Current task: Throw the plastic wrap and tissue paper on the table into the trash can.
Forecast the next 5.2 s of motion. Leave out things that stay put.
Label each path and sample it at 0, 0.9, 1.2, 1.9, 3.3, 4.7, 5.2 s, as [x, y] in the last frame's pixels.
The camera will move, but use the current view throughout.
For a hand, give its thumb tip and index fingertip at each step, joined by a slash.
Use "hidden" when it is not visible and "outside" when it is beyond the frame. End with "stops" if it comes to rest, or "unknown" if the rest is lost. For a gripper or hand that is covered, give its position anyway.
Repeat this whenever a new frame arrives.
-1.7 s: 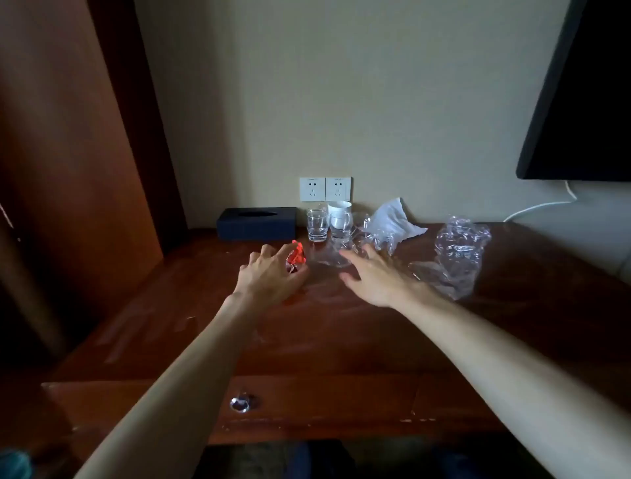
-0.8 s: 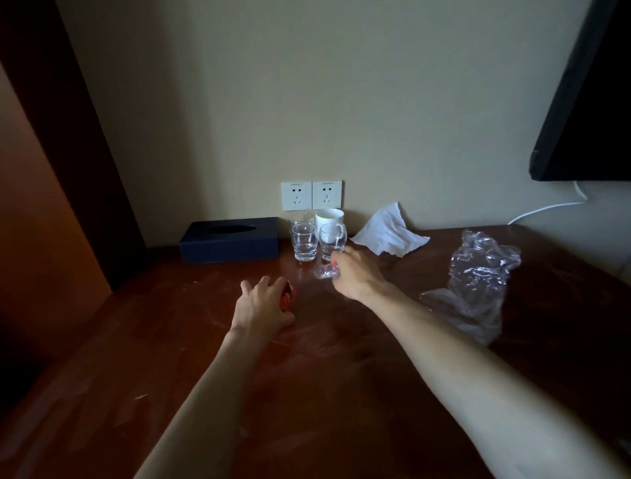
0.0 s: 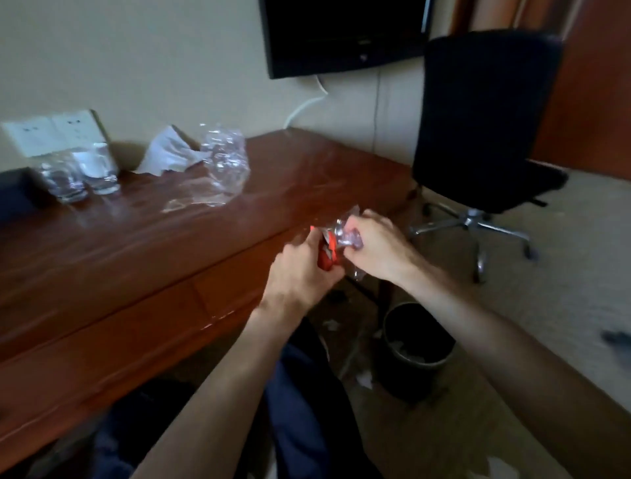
small clear plastic wrap: [348, 237] [408, 288] [395, 304] hidden hidden hidden hidden
large clear plastic wrap: [219, 170] [219, 170] [219, 170] [219, 170] [234, 106] [405, 336] [407, 312]
white tissue paper: [169, 154] [169, 154] [169, 154] [169, 154] [202, 137] hidden hidden
left hand: [342, 269]/[328, 241] [398, 312]/[395, 303] [389, 286]/[388, 278] [206, 232]/[195, 205] [189, 136]/[191, 129] [385, 303]/[382, 304] [367, 278]/[368, 274]
right hand: [350, 247]/[349, 240] [411, 311]/[414, 314] [406, 303]/[413, 291] [221, 202]/[216, 175] [239, 129]/[242, 124] [408, 331]/[411, 331] [387, 263]/[389, 253]

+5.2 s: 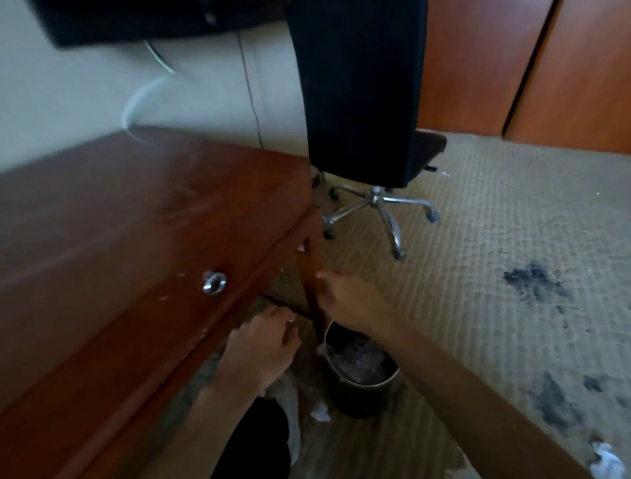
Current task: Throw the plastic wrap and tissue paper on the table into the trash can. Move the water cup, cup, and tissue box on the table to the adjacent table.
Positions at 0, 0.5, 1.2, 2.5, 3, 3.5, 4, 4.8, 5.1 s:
left hand: [297, 328]/[296, 319] outside outside unknown
right hand: [318, 296]/[316, 279] outside outside unknown

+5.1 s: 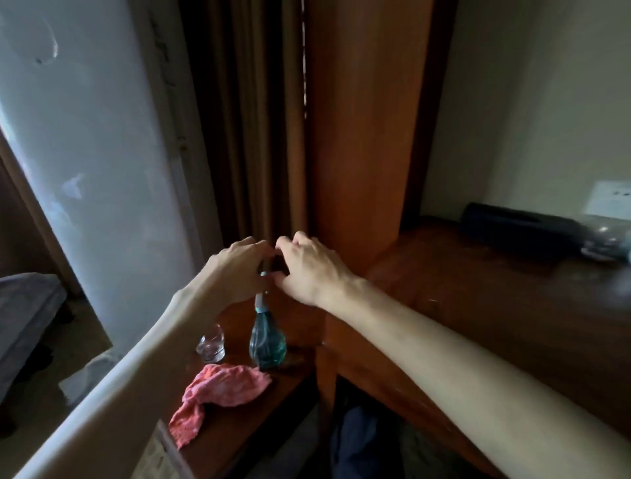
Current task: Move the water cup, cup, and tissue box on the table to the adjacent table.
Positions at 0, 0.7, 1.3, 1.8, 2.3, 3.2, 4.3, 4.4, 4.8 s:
clear drinking glass: [603, 240] [603, 240] [613, 237] [586, 205] [396, 207] [187, 283] [211, 313] stops
white mug: outside outside outside [627, 220] [439, 225] [212, 292] [225, 324] [232, 323] [232, 323]
left hand: [276, 276]/[278, 256] outside/[607, 225] [624, 237]/[592, 221] [608, 212]/[586, 180] [411, 215]/[400, 178] [193, 295]/[197, 269] [210, 315]/[219, 288] [212, 301]/[217, 280] [247, 249]/[250, 235]
right hand: [272, 273]/[280, 251] outside [626, 237]/outside [618, 209]/outside [428, 223]/[446, 186] [186, 292]/[216, 270] [216, 319]/[225, 292] [210, 309]/[215, 284] [252, 253]/[255, 231]

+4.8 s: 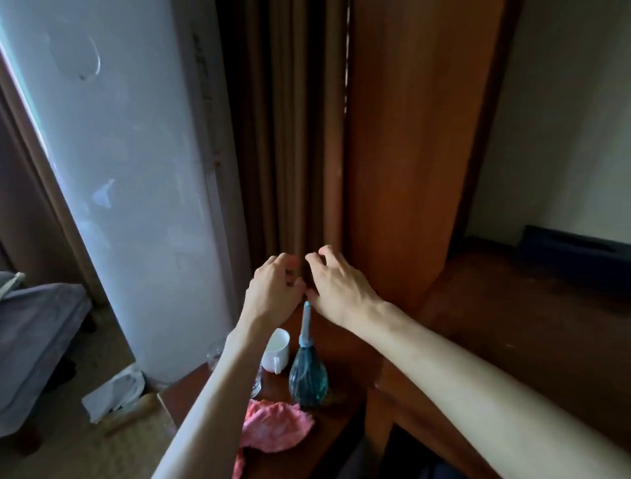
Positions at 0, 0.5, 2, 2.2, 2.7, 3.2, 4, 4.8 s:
dark blue tissue box: [580, 258] [580, 258] [474, 253] [391, 265] [316, 273] [302, 320] [303, 328] [303, 328]
pink rag: [273, 427] [273, 427] [273, 427] [273, 427] [273, 427] [273, 427] [273, 427] [243, 431]
left hand: [302, 282]/[304, 265] [584, 303]/[567, 254] [470, 271]/[443, 232] [382, 283]/[368, 242] [300, 279]/[305, 261] [284, 329]/[293, 312] [256, 304]/[263, 291] outside/[220, 427]
right hand: [308, 287]/[310, 262] [598, 297]/[606, 257] [495, 268]/[505, 240] [402, 279]/[421, 251] [317, 283]/[336, 263] [304, 331]/[315, 320] [332, 292]/[329, 279] [228, 461]/[244, 401]

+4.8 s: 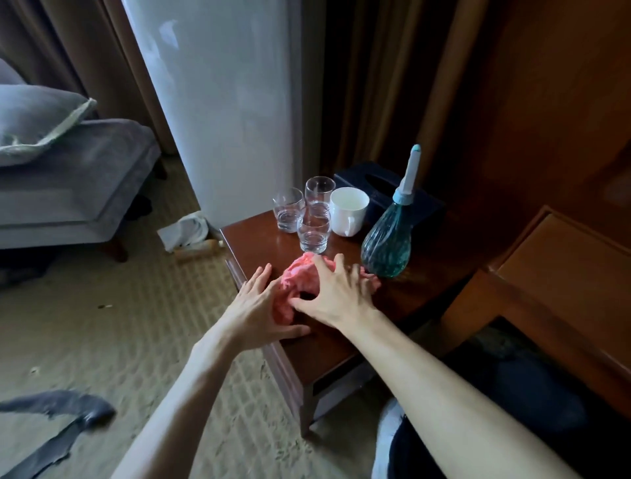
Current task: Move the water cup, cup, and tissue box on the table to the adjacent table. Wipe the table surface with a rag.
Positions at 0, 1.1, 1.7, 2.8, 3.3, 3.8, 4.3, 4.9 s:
pink rag: [308, 279] outside [607, 214] outside [589, 179] [620, 184] outside outside
left hand: [311, 328]/[284, 270] [600, 282]/[605, 192] [610, 264]/[600, 183] outside/[604, 178] [629, 212]/[598, 189] [628, 177]/[592, 179] outside/[592, 185] outside/[589, 173]
right hand: [292, 301]/[313, 252] outside [615, 197]/[617, 178] outside [607, 152]/[595, 156] [613, 161]/[607, 176] outside outside

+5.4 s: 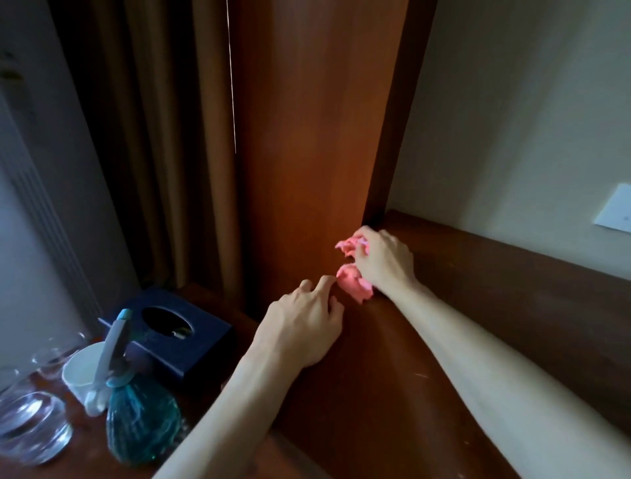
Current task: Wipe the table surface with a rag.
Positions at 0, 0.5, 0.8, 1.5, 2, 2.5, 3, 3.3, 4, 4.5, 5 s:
pink rag: [356, 267] [356, 311] [361, 330] [354, 263] [383, 357] [374, 240] [384, 278] [384, 291] [383, 247] [402, 290] [387, 225]
left hand: [339, 294]/[337, 274] [339, 302]/[332, 297] [336, 298]/[332, 283] [344, 296]/[340, 280] [343, 290]/[330, 274] [364, 273]/[361, 256] [368, 278]/[361, 259] [368, 278]/[361, 257] [369, 277]/[362, 260] [371, 280]/[357, 255] [371, 273]/[360, 253]
right hand: [359, 246]/[355, 240] [346, 307]/[343, 292] [362, 315]/[357, 298] [357, 245]/[359, 243] [380, 346]/[375, 328] [382, 225]/[383, 225] [381, 275]/[385, 259] [391, 280]/[385, 260] [391, 241]/[392, 234] [407, 280]/[399, 265] [392, 218]/[392, 218]

